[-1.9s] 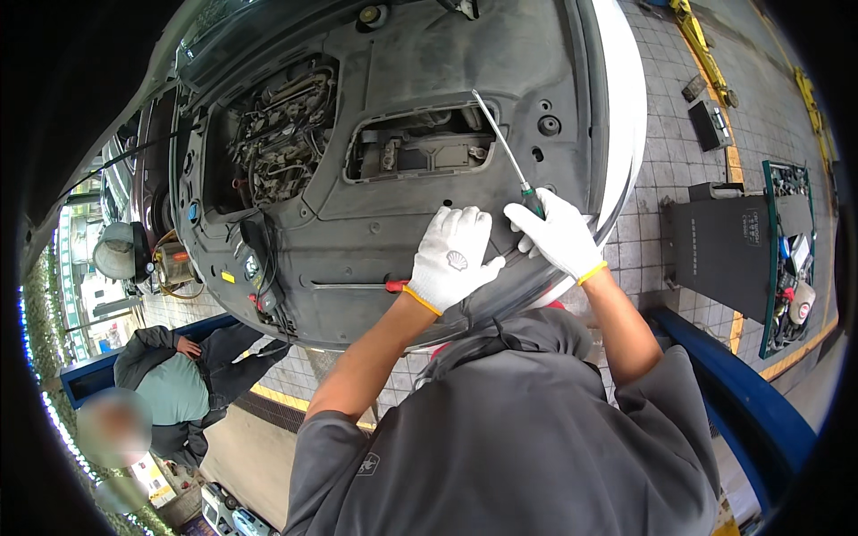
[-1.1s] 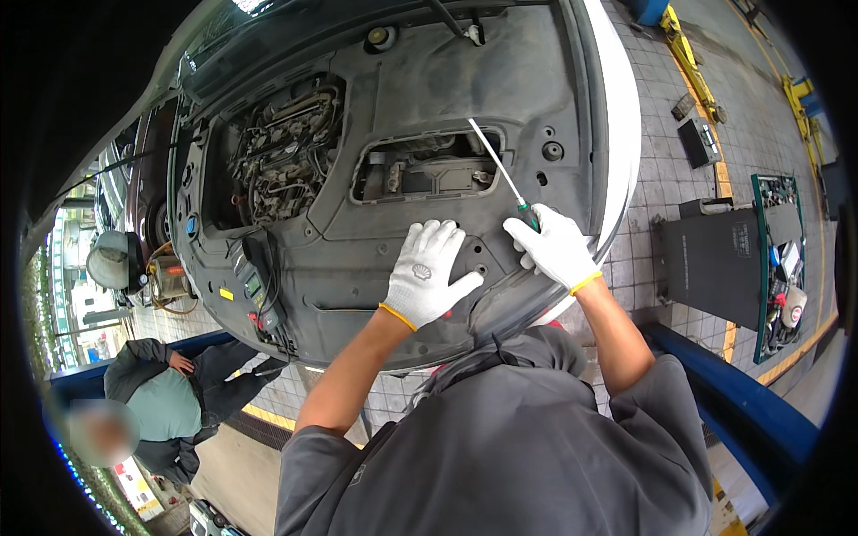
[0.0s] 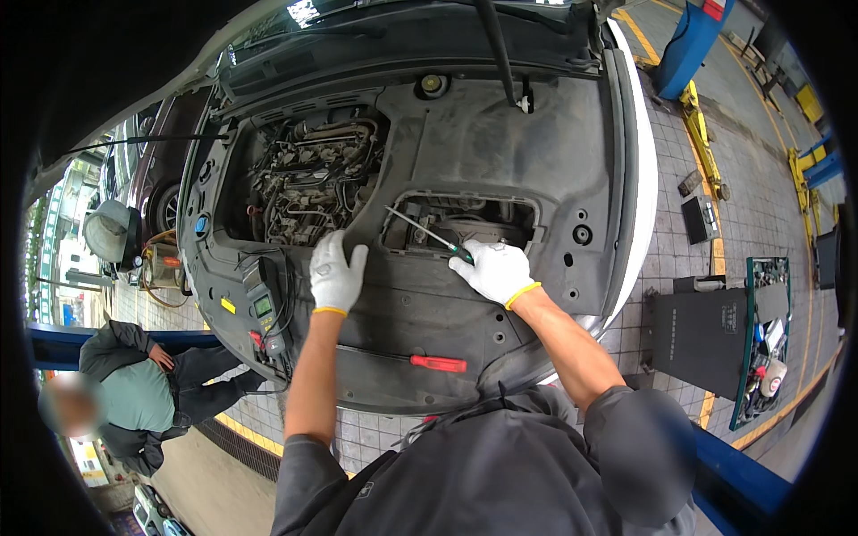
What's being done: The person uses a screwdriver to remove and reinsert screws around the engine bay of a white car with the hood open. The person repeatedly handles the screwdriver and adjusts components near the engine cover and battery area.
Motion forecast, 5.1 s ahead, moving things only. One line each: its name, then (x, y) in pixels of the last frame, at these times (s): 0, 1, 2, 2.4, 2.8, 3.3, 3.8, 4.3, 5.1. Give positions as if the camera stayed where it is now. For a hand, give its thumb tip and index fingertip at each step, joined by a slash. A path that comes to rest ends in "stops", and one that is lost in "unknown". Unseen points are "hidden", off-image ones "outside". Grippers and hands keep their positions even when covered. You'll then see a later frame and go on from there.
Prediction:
green-handled screwdriver: (437, 237) (409, 249) (406, 241) (386, 293) (297, 329) (326, 262) (361, 209) (364, 209) (367, 205)
red-handled clip pry tool: (401, 356) (401, 356) (401, 356) (401, 356) (397, 353) (475, 347) (469, 339) (427, 319) (437, 348)
left hand: (360, 247)/(339, 231) (344, 233)/(337, 236) (387, 302)/(381, 281) (390, 311)/(405, 299) (303, 319)/(320, 315) (337, 279)/(331, 265) (366, 214)/(347, 199) (373, 210)/(361, 223) (373, 209)/(358, 216)
right hand: (453, 261)/(469, 255) (422, 271)/(437, 251) (420, 264)/(433, 247) (415, 334)/(423, 316) (423, 367)/(423, 348) (502, 384)/(512, 361) (490, 366)/(501, 351) (442, 337)/(446, 319) (446, 384)/(454, 367)

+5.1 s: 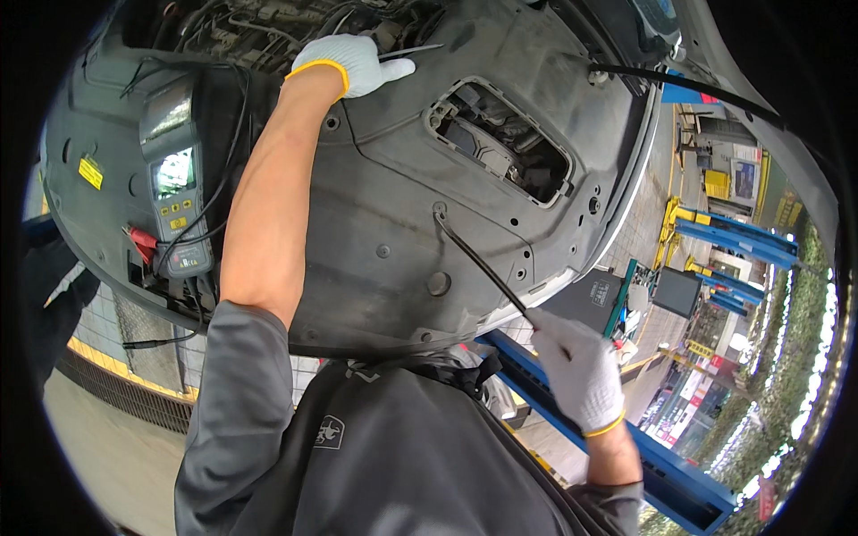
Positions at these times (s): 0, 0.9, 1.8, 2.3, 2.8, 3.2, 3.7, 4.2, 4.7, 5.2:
green-handled screwdriver: (391, 55) (395, 57) (392, 53) (387, 53) (387, 57) (386, 58) (388, 55) (382, 54) (374, 55) (423, 40)
red-handled clip pry tool: (505, 289) (528, 271) (487, 298) (484, 299) (510, 292) (537, 281) (533, 272) (521, 267) (513, 266) (512, 266)
left hand: (410, 66)/(355, 62) (418, 67)/(355, 72) (411, 64)/(351, 65) (406, 64)/(346, 69) (407, 66)/(346, 72) (408, 66)/(346, 73) (409, 67)/(346, 71) (405, 69)/(339, 76) (402, 68)/(336, 74) (415, 69)/(391, 64)
right hand: (543, 337)/(535, 316) (572, 307)/(563, 289) (505, 350)/(507, 326) (500, 345)/(503, 321) (544, 334)/(529, 310) (571, 313)/(553, 288) (570, 304)/(553, 288) (554, 297)/(542, 283) (540, 294)/(528, 275) (538, 292)/(527, 275)

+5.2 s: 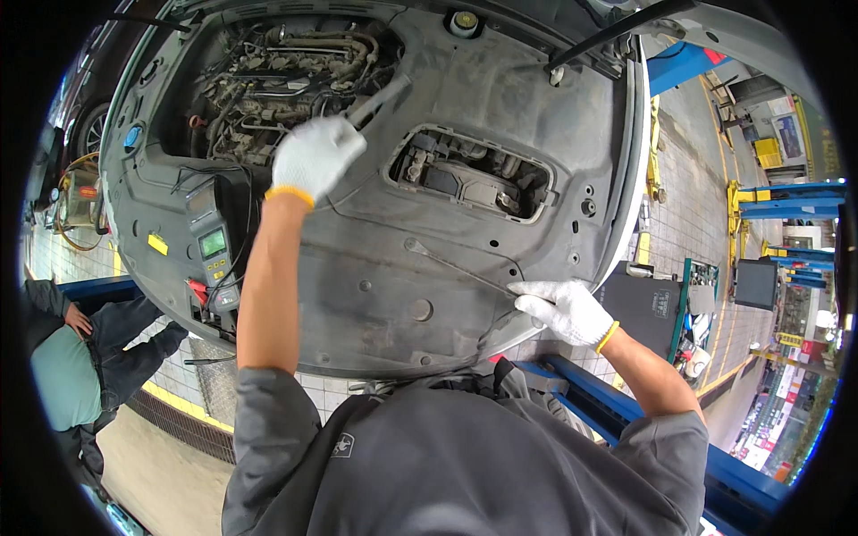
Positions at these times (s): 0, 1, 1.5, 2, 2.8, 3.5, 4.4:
green-handled screwdriver: (362, 113) (423, 212) (413, 230) (355, 289) (334, 441) hidden hidden
red-handled clip pry tool: (491, 284) (472, 302) (467, 303) (489, 331) (506, 289) (592, 361) (692, 281)
small plastic retaining clip: (412, 244) (407, 244) (405, 244) (390, 309) hidden hidden hidden
left hand: (359, 139)/(349, 139) (405, 248)/(399, 231) (402, 252)/(393, 239) (382, 314)/(381, 295) (346, 434)/(352, 436) (355, 409)/(350, 411) (417, 437)/(409, 433)
right hand: (523, 306)/(518, 291) (495, 334)/(490, 309) (491, 335)/(489, 307) (512, 363)/(522, 340) (521, 340)/(520, 319) (601, 359)/(596, 352) (692, 272)/(692, 279)

